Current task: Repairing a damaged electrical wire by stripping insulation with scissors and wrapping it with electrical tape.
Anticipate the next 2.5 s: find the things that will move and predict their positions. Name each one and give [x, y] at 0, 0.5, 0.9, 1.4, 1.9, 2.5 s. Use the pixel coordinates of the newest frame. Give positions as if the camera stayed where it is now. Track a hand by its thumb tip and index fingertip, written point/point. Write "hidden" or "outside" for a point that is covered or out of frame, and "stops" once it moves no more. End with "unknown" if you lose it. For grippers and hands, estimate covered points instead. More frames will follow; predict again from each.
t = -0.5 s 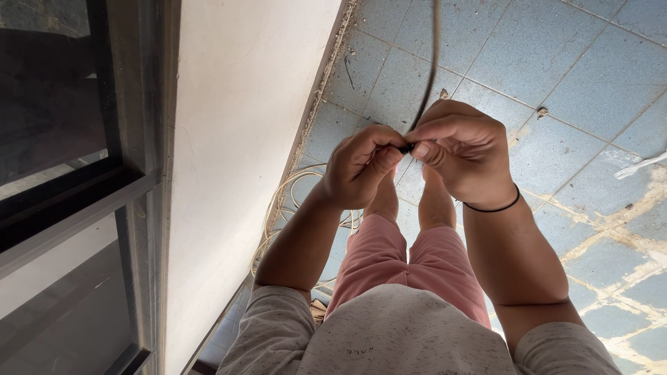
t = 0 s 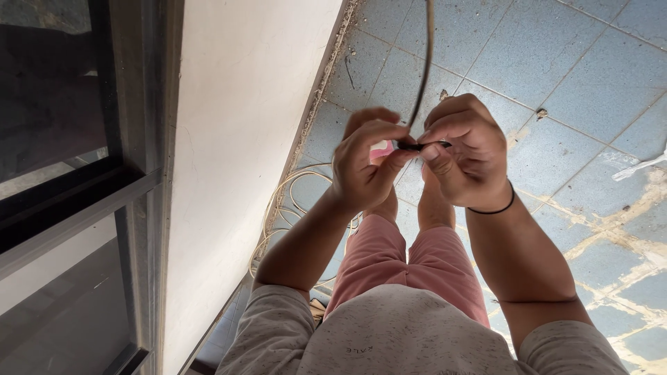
grey-brown electrical wire: [424, 78] [473, 49] [491, 37] [463, 33] [481, 24] [379, 77]
strip of black electrical tape: [416, 146] [415, 141] [416, 156] [411, 145] [406, 135] [422, 137]
left hand: [420, 152]/[409, 135] [401, 145]/[410, 140] [405, 155]/[418, 159] [376, 156]/[354, 118] [397, 149]/[388, 143] [416, 148]/[403, 144]
right hand: [423, 147]/[427, 137] [421, 135]/[422, 133] [418, 141]/[407, 147] [414, 136]/[405, 145] [404, 149]/[423, 118] [425, 148]/[428, 128]

